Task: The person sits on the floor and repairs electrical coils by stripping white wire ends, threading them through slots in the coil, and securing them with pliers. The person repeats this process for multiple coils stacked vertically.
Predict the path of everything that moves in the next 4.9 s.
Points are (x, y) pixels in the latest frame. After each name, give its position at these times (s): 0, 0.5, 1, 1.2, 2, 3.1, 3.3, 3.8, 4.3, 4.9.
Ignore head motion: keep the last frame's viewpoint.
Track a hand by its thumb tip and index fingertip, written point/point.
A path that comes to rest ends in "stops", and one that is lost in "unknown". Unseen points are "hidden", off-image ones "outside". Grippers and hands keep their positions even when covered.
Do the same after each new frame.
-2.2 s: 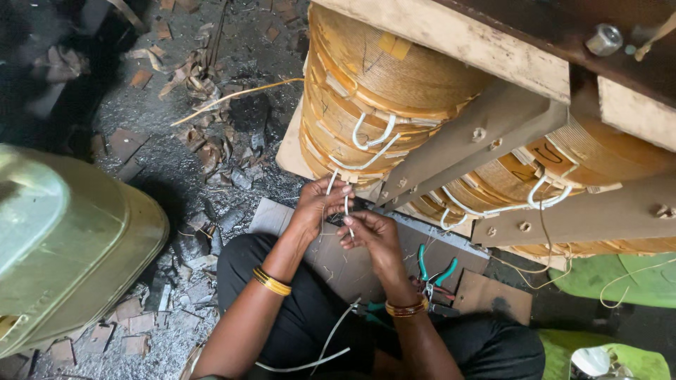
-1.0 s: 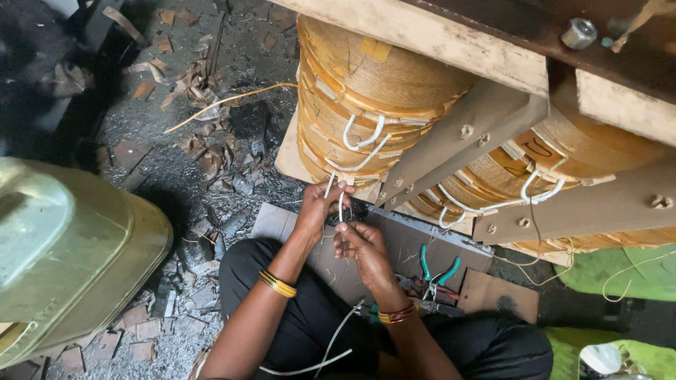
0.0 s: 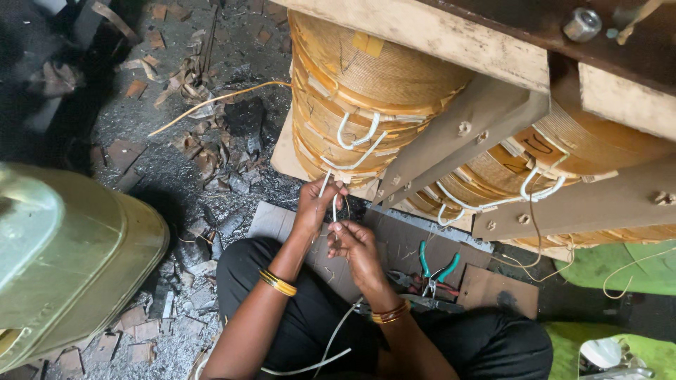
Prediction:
short white sleeve piece: (335, 209) (370, 205) (402, 184) (418, 186) (394, 212) (379, 213) (376, 213) (376, 216) (373, 220) (365, 234)
short white sleeve piece: (324, 185) (354, 186) (382, 176) (397, 181) (389, 219) hidden hidden hidden (368, 232) (355, 245)
left hand: (338, 184)/(343, 192) (372, 185)/(377, 192) (401, 174)/(405, 185) (415, 184)/(421, 193) (369, 233)/(381, 218) (371, 218)/(380, 210) (372, 219)/(380, 210) (370, 221)/(377, 212) (368, 226)/(374, 219) (355, 239)/(361, 231)
right hand: (337, 226)/(328, 231) (376, 218)/(365, 223) (403, 206)/(395, 206) (421, 202)/(413, 197) (394, 223)/(387, 221) (381, 224)/(369, 221) (376, 224)/(362, 222) (371, 225)/(359, 227) (374, 236)/(369, 230) (356, 245)/(361, 246)

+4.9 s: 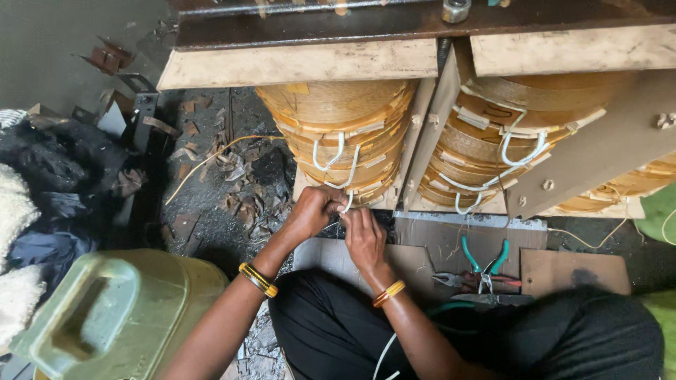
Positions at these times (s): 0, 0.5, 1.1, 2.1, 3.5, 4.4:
right hand: (343, 214)/(348, 213) (343, 209)/(342, 207) (347, 218)/(351, 209) (357, 220)/(361, 217) (344, 219)/(349, 217) (361, 224)/(365, 221)

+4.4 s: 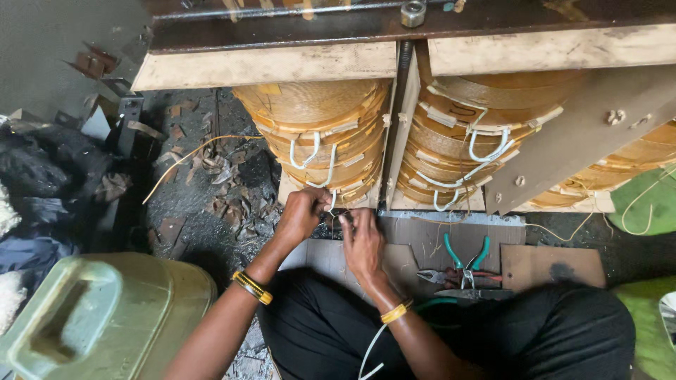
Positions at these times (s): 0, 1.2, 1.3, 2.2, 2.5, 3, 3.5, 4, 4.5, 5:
teal-handled wire cutters: (431, 305) (431, 305) (431, 305) (407, 318) (375, 282) (315, 247) (325, 254) (389, 300) (398, 302) (398, 302)
short white sleeve piece: (334, 199) (320, 210) (325, 207) (327, 201) (330, 199) (330, 200) (324, 200) (315, 200) (305, 200) (305, 200)
short white sleeve piece: (325, 209) hidden hidden hidden hidden hidden hidden hidden (289, 198) (307, 202)
left hand: (322, 207)/(328, 199) (303, 226)/(313, 214) (299, 229)/(309, 215) (305, 222)/(306, 214) (296, 218)/(297, 212) (287, 219)/(290, 209) (282, 224)/(285, 214) (303, 223)/(301, 218) (336, 227)/(338, 219) (629, 274)/(633, 257)
right hand: (343, 215)/(348, 213) (407, 270)/(399, 260) (445, 286)/(431, 265) (403, 328)/(401, 311) (352, 294)/(347, 285) (285, 238)/(284, 236) (287, 252)/(292, 261) (383, 311)/(389, 299) (478, 297)/(479, 289) (527, 303)/(509, 285)

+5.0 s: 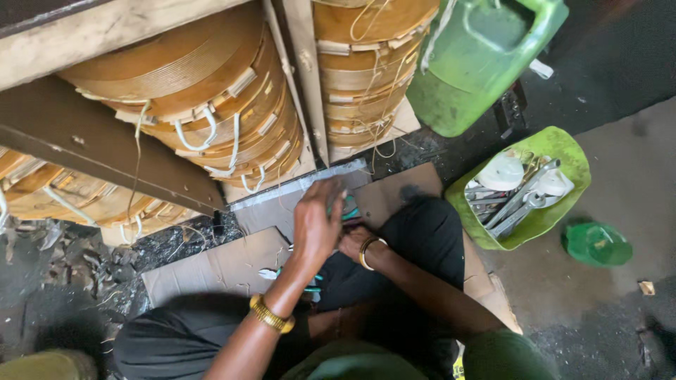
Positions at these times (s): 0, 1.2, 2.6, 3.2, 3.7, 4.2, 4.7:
dark metal knife: hidden (396, 138) (371, 162) (437, 152) (381, 124) (374, 164) (389, 191)
paper-wrapped coil lead wire: (382, 146) (394, 128) (356, 154) (356, 152) (381, 134) (375, 140) (368, 157)
left hand: (338, 196)/(338, 180) (372, 154)/(386, 121) (354, 166)/(362, 174) (385, 134)/(388, 123) (387, 132)/(396, 137) (372, 148)/(381, 159) (364, 194)/(370, 205)
right hand: (339, 241)/(324, 231) (417, 141)/(410, 129) (383, 163)/(377, 157) (444, 144)/(440, 136) (401, 115)/(398, 109) (390, 140)/(382, 127) (390, 177)/(389, 174)

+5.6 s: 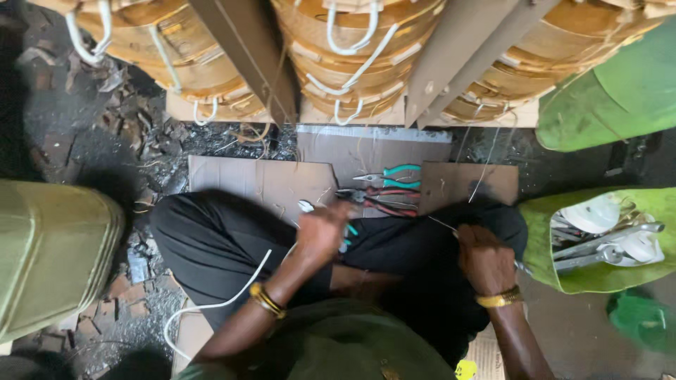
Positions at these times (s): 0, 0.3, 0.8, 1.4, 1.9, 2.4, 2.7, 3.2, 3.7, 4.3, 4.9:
teal-handled wire cutters: (338, 230) (338, 230) (342, 211) (356, 225) (367, 226) (353, 231) (358, 227) (358, 225) (345, 231) stops
dark metal knife: (446, 226) (415, 190) (391, 191) stops
long white sleeving tube: (217, 304) (252, 293) (248, 260) (273, 253) (283, 254) (249, 220) (237, 210) (90, 273) hidden hidden hidden
short white sleeve piece: hidden hidden hidden hidden hidden hidden hidden (259, 125) (399, 203) (471, 200) (445, 195)
short white sleeve piece: hidden hidden hidden hidden hidden hidden hidden (259, 190) (355, 163) (462, 132) (421, 197)
paper-wrapped coil lead wire: (486, 167) (486, 167) (486, 167) (486, 167) (486, 167) (486, 167) (486, 167) (486, 167) (486, 167) (468, 123) (453, 140)
left hand: (341, 216)/(349, 207) (270, 225)/(270, 220) (268, 219)/(272, 194) (292, 224)/(311, 205) (294, 229)/(315, 207) (261, 183)/(283, 161) (250, 174)/(272, 154) (255, 166)/(267, 146) (355, 169)/(372, 163) (480, 128)/(479, 138) (458, 156)/(464, 162)
right hand: (463, 238)/(463, 238) (365, 207)/(364, 191) (321, 226)/(324, 223) (322, 243)/(321, 220) (324, 242)/(329, 246) (300, 246)/(297, 223) (291, 240)/(292, 216) (293, 231)/(299, 204) (404, 203)/(402, 191) (472, 194)/(475, 178) (447, 189)/(452, 167)

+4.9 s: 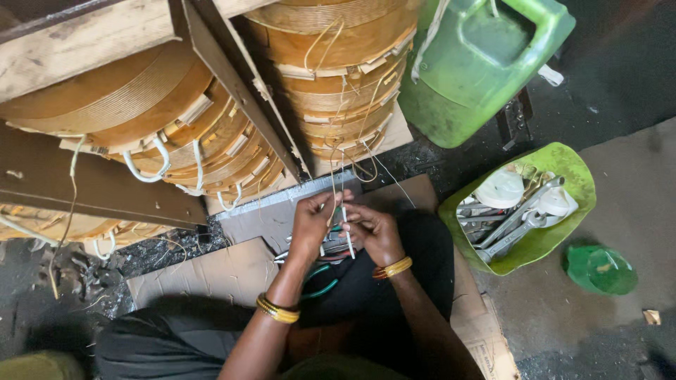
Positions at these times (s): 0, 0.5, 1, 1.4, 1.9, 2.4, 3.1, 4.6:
short white sleeve piece: (348, 232) (343, 230) (336, 213) (328, 219) (335, 237) (333, 232) (344, 197) (346, 162)
short white sleeve piece: (321, 245) (323, 238) (317, 244) (318, 267) (316, 234) (315, 235) (323, 217) (334, 213)
paper-wrapped coil lead wire: (342, 179) (342, 176) (339, 179) (339, 189) (338, 189) (339, 176) (341, 157) (343, 145)
left hand: (337, 198)/(348, 199) (341, 192)/(349, 192) (328, 193)/(339, 198) (336, 222)/(344, 222) (341, 228)/(338, 224) (337, 190)/(344, 193) (336, 172)/(344, 168) (350, 168)/(356, 163)
right hand: (346, 227)/(344, 205) (342, 223)/(340, 202) (348, 221)/(347, 214) (343, 252)/(336, 246) (342, 220)/(339, 213) (338, 212)/(337, 204) (344, 171)/(352, 167) (357, 190)/(351, 195)

